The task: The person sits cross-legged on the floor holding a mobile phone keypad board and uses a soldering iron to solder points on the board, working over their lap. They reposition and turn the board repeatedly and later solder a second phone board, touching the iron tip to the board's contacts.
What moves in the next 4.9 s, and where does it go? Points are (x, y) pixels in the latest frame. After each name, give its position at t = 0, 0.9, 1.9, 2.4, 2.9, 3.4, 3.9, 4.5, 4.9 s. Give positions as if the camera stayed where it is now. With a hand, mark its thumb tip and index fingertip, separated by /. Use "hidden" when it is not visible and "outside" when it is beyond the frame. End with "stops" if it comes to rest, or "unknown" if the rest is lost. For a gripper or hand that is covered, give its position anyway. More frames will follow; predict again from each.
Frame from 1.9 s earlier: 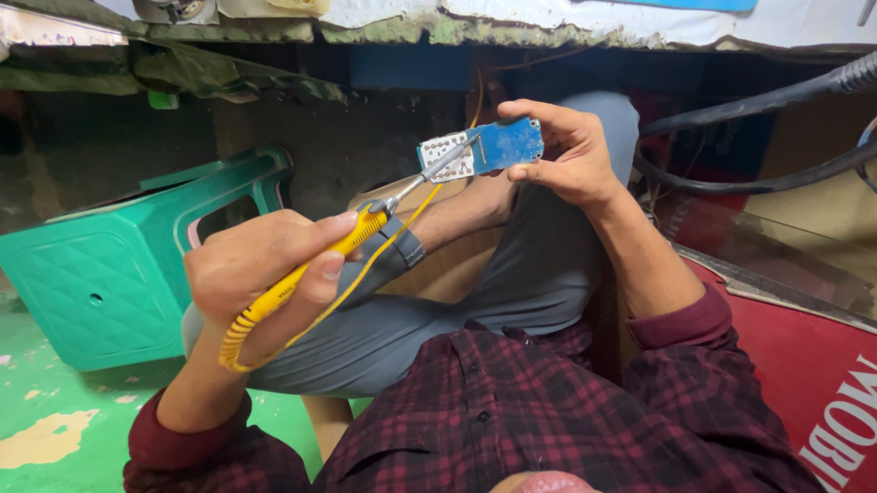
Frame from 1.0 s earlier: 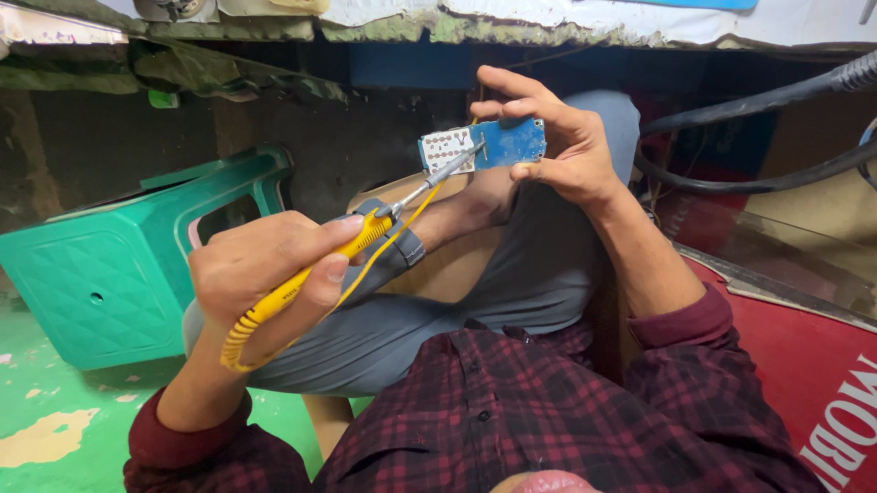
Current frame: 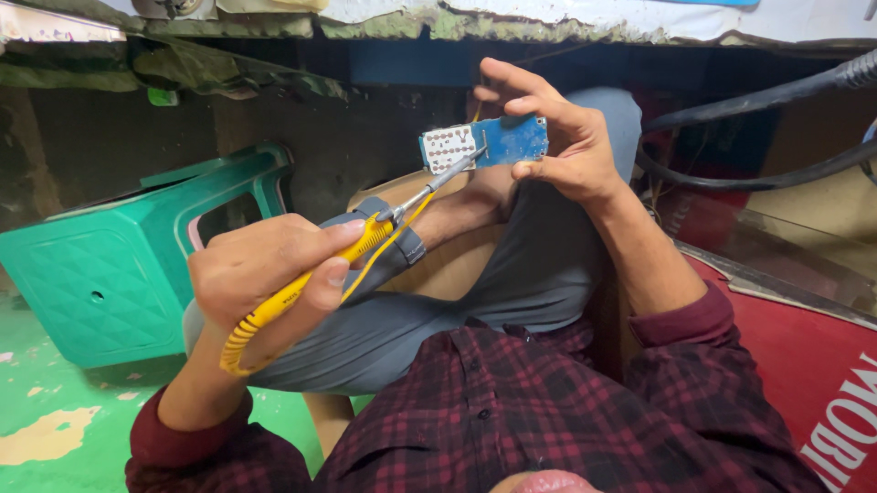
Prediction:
yellow soldering iron: (363, 240) (361, 234) (368, 228) (392, 242) (385, 236) (389, 236) (386, 235) (384, 232) (379, 234)
blue phone circuit board with white keypad: (484, 144) (485, 143) (517, 136) (513, 126) (511, 132) stops
left hand: (338, 255)/(350, 222) (337, 256)/(344, 216) (364, 247)/(363, 215) (386, 260)/(389, 235) (375, 253)/(381, 224) (380, 253)/(385, 223) (378, 251)/(384, 224) (378, 251)/(381, 219) (370, 251)/(375, 221)
right hand: (513, 177)/(511, 111) (516, 177)/(513, 110) (525, 162)/(539, 45) (515, 151)/(537, 40) (513, 154)/(534, 46) (515, 158)/(535, 49) (513, 161)/(532, 52) stops

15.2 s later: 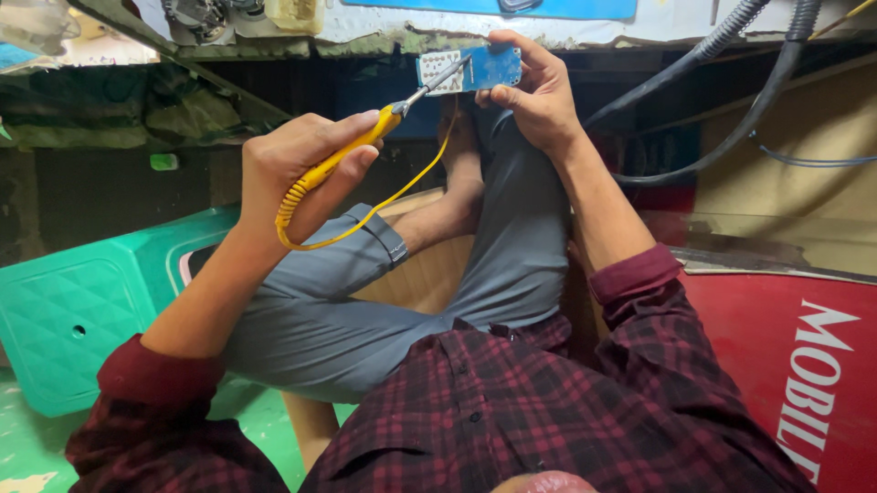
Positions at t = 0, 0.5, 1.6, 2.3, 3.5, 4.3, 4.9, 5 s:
yellow soldering iron: (377, 126) (375, 126) (357, 140) (340, 165) (331, 115) (316, 66) (379, 111) (382, 117)
blue phone circuit board with white keypad: (469, 68) (469, 69) (472, 113) (484, 139) (471, 65) (469, 51) (471, 66) (471, 64)
left hand: (367, 151)/(371, 112) (370, 151)/(371, 114) (342, 166)/(349, 130) (313, 193)/(320, 160) (314, 144)/(319, 108) (330, 115)/(316, 60) (372, 149)/(369, 105) (374, 153)/(373, 110)
right hand: (477, 86)/(475, 11) (477, 85)/(475, 12) (490, 130)/(488, 60) (507, 168)/(509, 105) (485, 80)/(489, 24) (481, 64)/(483, 13) (488, 85)/(491, 36) (489, 84)/(493, 35)

